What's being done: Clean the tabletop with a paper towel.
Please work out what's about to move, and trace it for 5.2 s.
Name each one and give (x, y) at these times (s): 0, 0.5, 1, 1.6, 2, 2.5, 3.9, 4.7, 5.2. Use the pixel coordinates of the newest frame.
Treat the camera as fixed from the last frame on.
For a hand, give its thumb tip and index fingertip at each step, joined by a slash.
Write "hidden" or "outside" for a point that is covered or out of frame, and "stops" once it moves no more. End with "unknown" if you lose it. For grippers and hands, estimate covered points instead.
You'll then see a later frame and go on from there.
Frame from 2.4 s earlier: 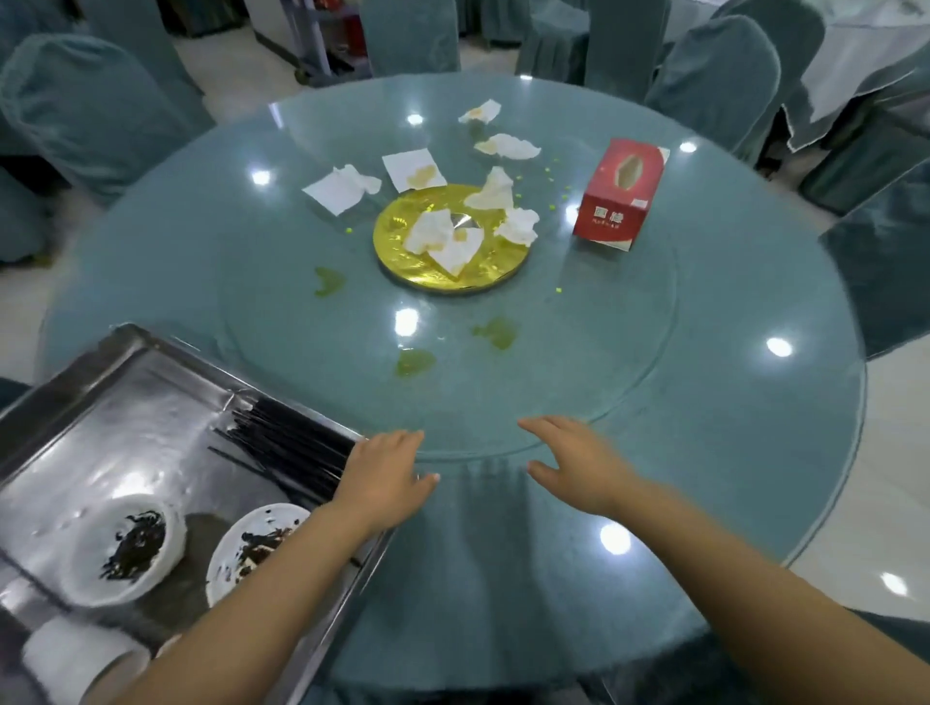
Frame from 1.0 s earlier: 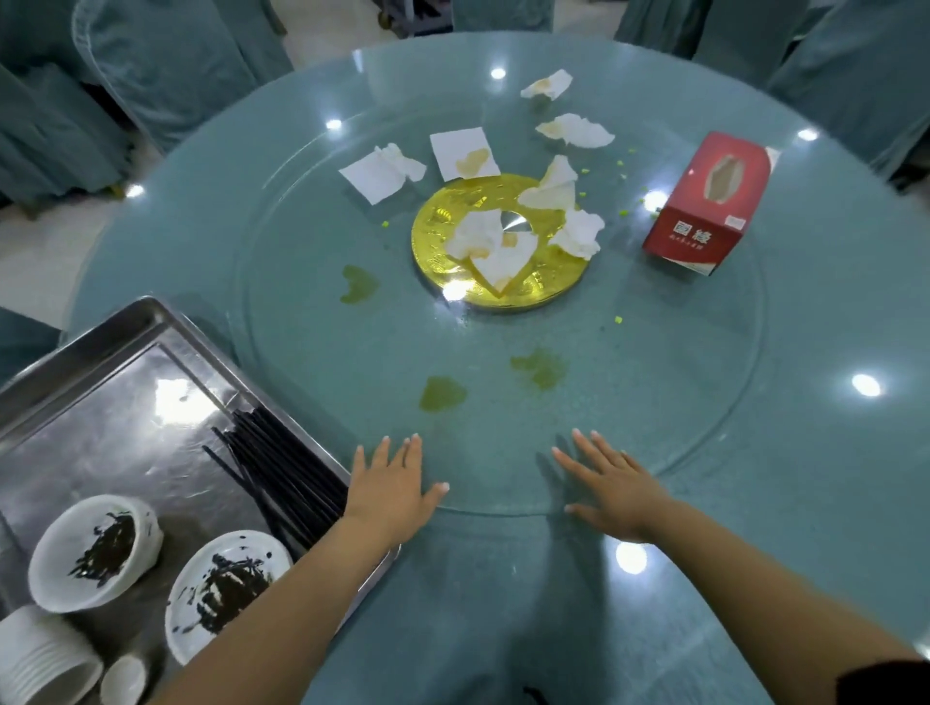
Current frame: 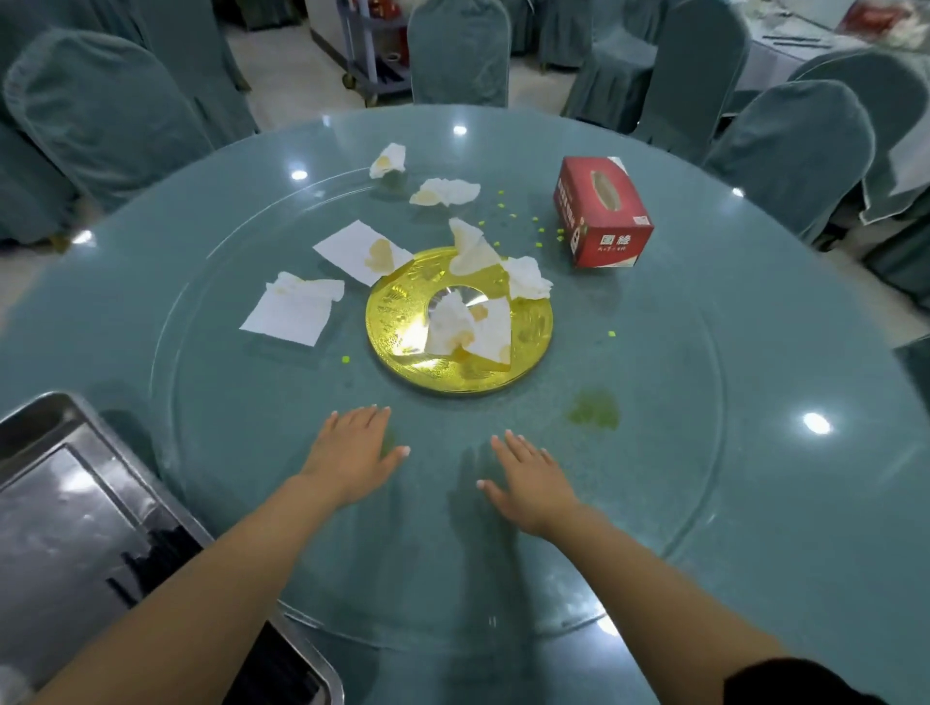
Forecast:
metal tray with dishes: (87, 581) (87, 581) (87, 581) (114, 681) (143, 636) (43, 611) stops
folded stained tissue: (471, 327) (471, 327) (471, 327) (471, 327) (471, 327) (471, 327) (471, 327) (373, 385) (415, 461)
flat white tissue: (292, 308) (292, 308) (292, 308) (292, 308) (292, 308) (292, 308) (292, 308) (292, 308) (364, 482)
left hand: (406, 443)/(385, 402) (376, 437)/(343, 404) (319, 542)/(274, 499) outside outside outside (324, 430)/(254, 391) (334, 468)/(284, 434) (356, 532)/(316, 470)
right hand: (481, 477)/(495, 430) (513, 458)/(537, 414) (427, 562)/(435, 492) outside/(291, 644) outside/(255, 667) outside/(307, 616) (491, 366)/(503, 333) (375, 432)/(381, 401) (443, 482)/(418, 453)

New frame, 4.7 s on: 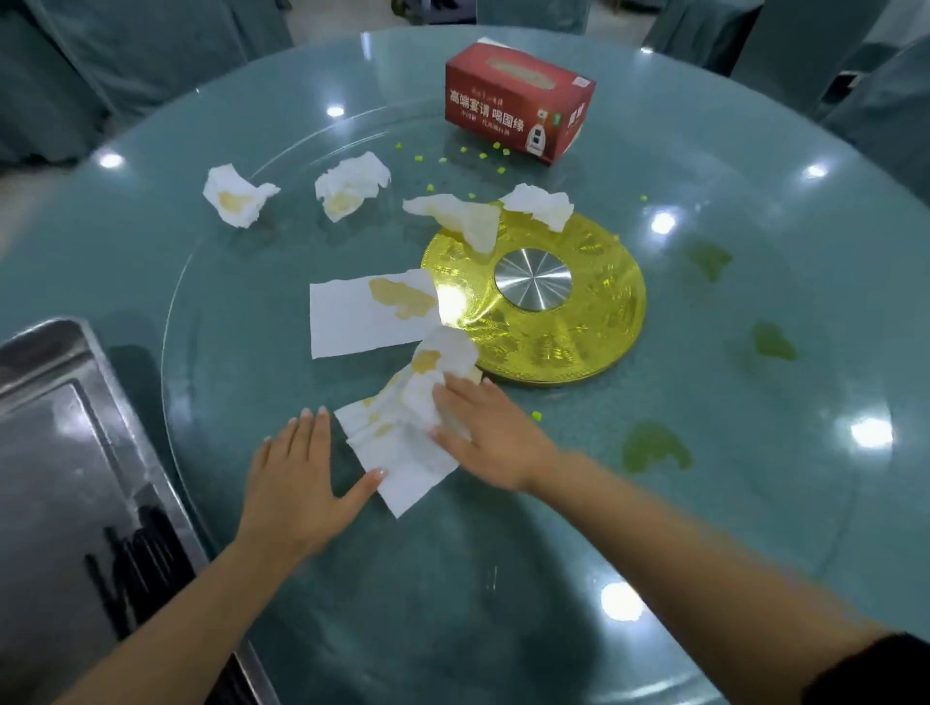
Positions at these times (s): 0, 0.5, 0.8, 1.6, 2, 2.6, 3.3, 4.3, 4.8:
folded stained tissue: (440, 371) (484, 463) (499, 380) (555, 469) (582, 493) (470, 510) (526, 451) (470, 577) (487, 343)
flat white tissue: (395, 443) (459, 492) (490, 405) (546, 489) (578, 516) (459, 532) (517, 472) (461, 596) (477, 352)
rectangular tissue with yellow stain: (373, 311) (373, 311) (373, 311) (544, 513) (583, 551) (455, 565) (513, 500) (463, 625) (474, 362)
crumpled tissue with large yellow stain: (237, 196) (237, 196) (237, 196) (265, 553) (428, 559) (453, 641) stops
wrinkled stained tissue: (352, 185) (352, 185) (352, 185) (352, 185) (352, 185) (352, 185) (469, 449) (426, 565) (472, 334)
left hand: (380, 467)/(318, 411) (408, 558)/(358, 466) (352, 484)/(300, 422) (341, 581)/(296, 544) (478, 619)/(442, 517) (370, 626)/(314, 523) (410, 682)/(351, 544) (362, 618)/(319, 511) (340, 561)/(286, 481)
right hand: (432, 426)/(438, 385) (508, 494)/(479, 453) (544, 418)/(499, 361) (566, 509)/(538, 458) (598, 525)/(571, 492) (473, 559)/(459, 507) (566, 497)/(537, 460) (496, 610)/(461, 581) (516, 374)/(497, 336)

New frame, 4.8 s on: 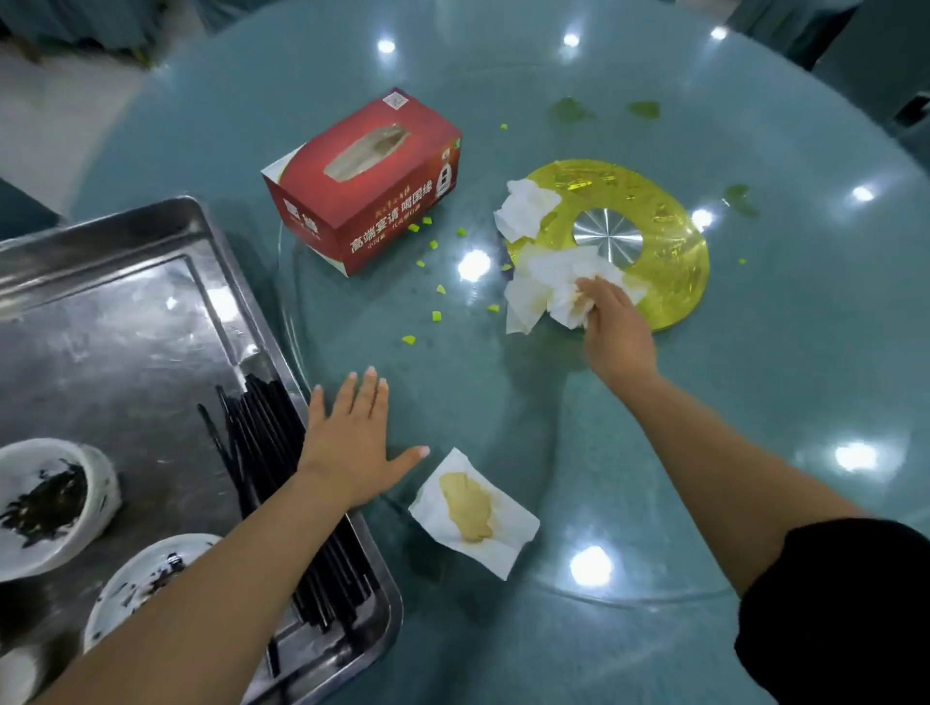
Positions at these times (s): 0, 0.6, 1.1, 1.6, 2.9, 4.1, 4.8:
folded stained tissue: (570, 283) (562, 322) (475, 483) (491, 464) (165, 387) (175, 374) (175, 374)
flat white tissue: (564, 288) (554, 324) (465, 494) (483, 475) (144, 399) (174, 388) (174, 388)
rectangular tissue with yellow stain: (567, 294) (556, 328) (472, 500) (491, 483) (146, 384) (215, 379) (215, 379)
crumpled tissue with large yellow stain: (474, 512) (474, 512) (474, 512) (480, 509) (123, 441) (151, 445) (151, 445)
wrinkled stained tissue: (549, 276) (536, 313) (454, 488) (468, 482) outside (126, 396) hidden
damp yellowish tissue: (529, 294) (530, 331) (446, 447) (458, 442) (78, 366) (157, 351) hidden
left hand: (427, 442)/(379, 372) (430, 435)/(371, 359) (406, 430)/(378, 368) (398, 432)/(375, 375) (78, 448)/(67, 391) (456, 421)/(389, 333) (438, 406)/(381, 308)
right hand: (596, 313)/(583, 277) (561, 341)/(553, 323) (462, 534)/(464, 488) (520, 548)/(485, 488) (150, 404)/(126, 367) (569, 431)/(566, 406) (504, 222)/(521, 196)

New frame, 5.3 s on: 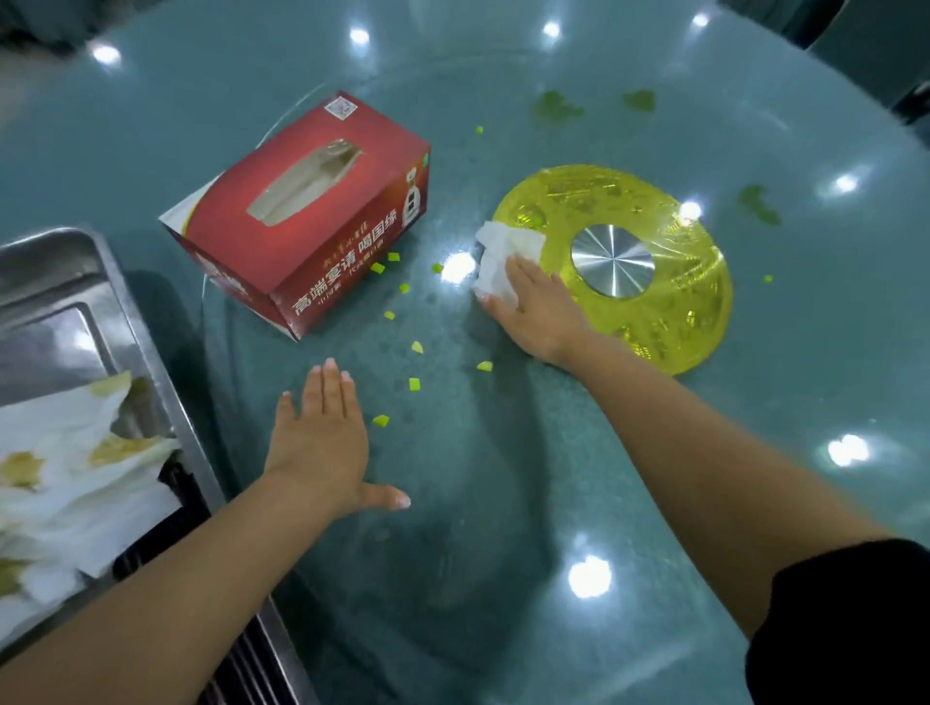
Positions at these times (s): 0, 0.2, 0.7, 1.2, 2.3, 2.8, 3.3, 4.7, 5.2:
small crumpled white tissue: (504, 259) (505, 255) (537, 233) (559, 202) (618, 149) (514, 166) (448, 244) (351, 250) (545, 265)
green vegetable scraps: (408, 327) (408, 327) (408, 327) (408, 327) (408, 327) (408, 327) (408, 327) (371, 300) (404, 336)
left hand: (410, 497)/(336, 369) (409, 496)/(336, 368) (391, 482)/(330, 353) (356, 430)/(315, 303) (384, 358)/(315, 270) (384, 352)/(315, 257) (371, 379)/(313, 266) (385, 392)/(317, 277) (403, 437)/(322, 312)
right hand: (484, 294)/(509, 255) (482, 287)/(493, 245) (506, 263)/(542, 231) (558, 235)/(556, 226) (619, 184)/(612, 175) (540, 199)/(516, 174) (482, 268)/(448, 236) (414, 283)/(365, 251) (576, 317)/(549, 275)

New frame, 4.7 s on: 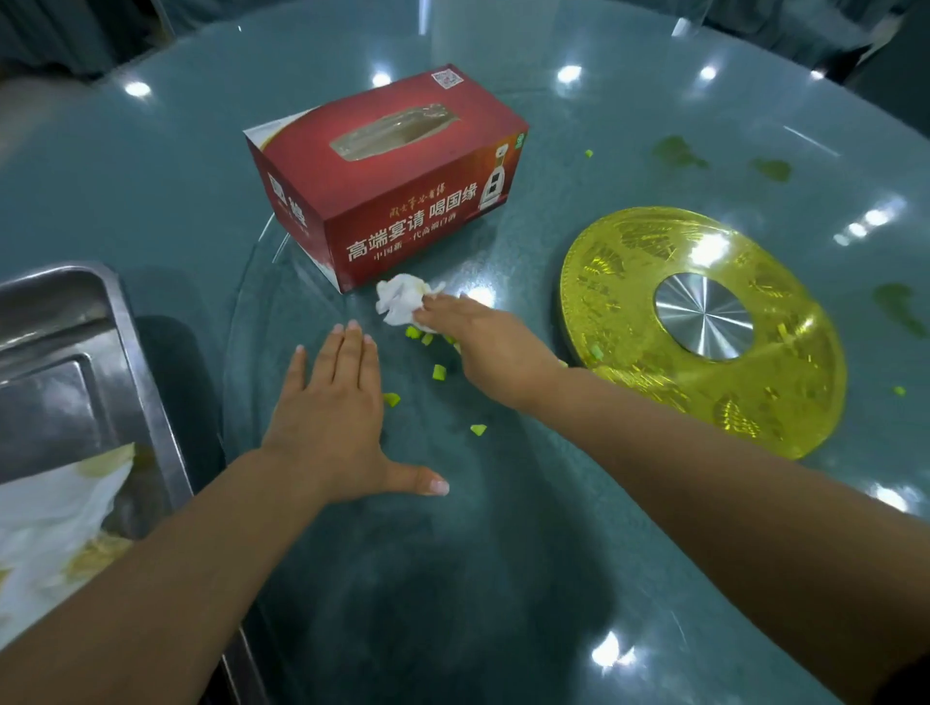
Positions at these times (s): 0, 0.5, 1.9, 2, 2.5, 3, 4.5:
small crumpled white tissue: (404, 299) (632, 322) (448, 479) (483, 459) (541, 492) (549, 525) outside
green vegetable scraps: (433, 363) (476, 412) (479, 549) (508, 560) (522, 582) (504, 583) (450, 448)
left hand: (453, 484)/(365, 331) (482, 554)/(372, 375) outside/(415, 497) outside/(417, 500) outside/(419, 498) outside/(409, 475) (681, 569)/(619, 482)
right hand: (477, 339)/(420, 301) (672, 386)/(636, 334) (545, 538)/(467, 495) (582, 528)/(506, 478) (622, 580)/(553, 507) (593, 641)/(550, 542) outside

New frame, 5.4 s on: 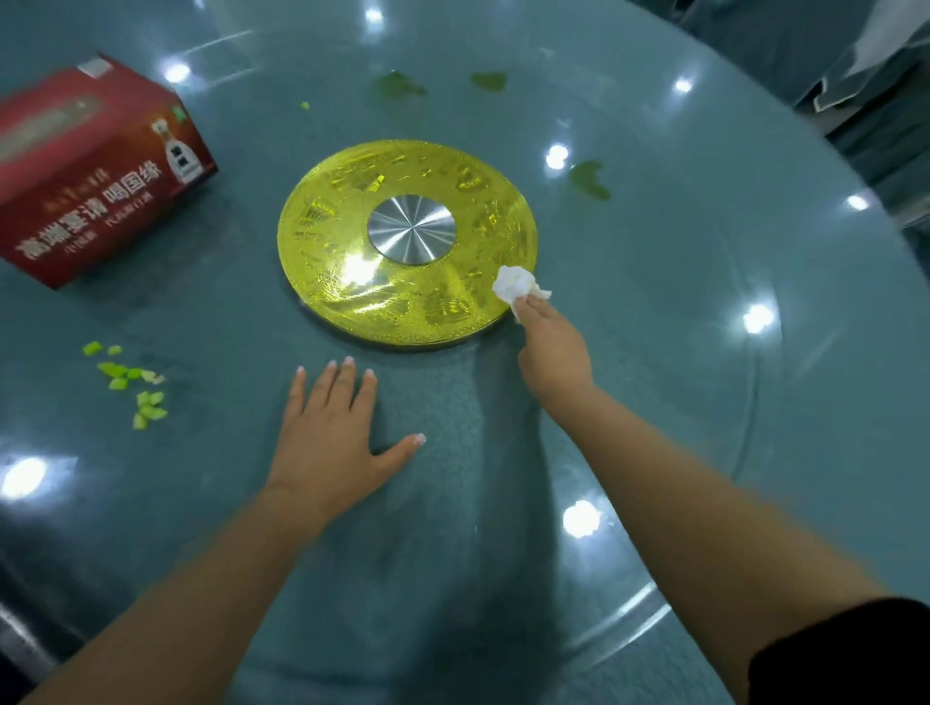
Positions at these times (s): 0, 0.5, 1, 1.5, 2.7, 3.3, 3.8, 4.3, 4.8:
red tissue box: (94, 167) (94, 167) (94, 167) (94, 167) (94, 167) (94, 167) (50, 439) outside outside
small crumpled white tissue: (516, 286) (503, 357) (480, 390) (508, 382) (454, 416) (489, 409) (504, 393) (394, 341) (234, 267)
left hand: (421, 432)/(364, 376) (370, 470)/(322, 402) (281, 622)/(237, 537) (371, 680)/(304, 535) (353, 678)/(266, 571) (301, 616)/(209, 520) (296, 539)/(210, 452) (237, 440)/(148, 394) (217, 430)/(149, 390)
right hand: (542, 341)/(516, 293) (537, 419)/(506, 370) (505, 471)/(475, 423) (547, 454)/(504, 399) (510, 479)/(455, 429) (548, 476)/(491, 423) (558, 462)/(503, 406) (453, 388)/(399, 351) (292, 300)/(246, 274)

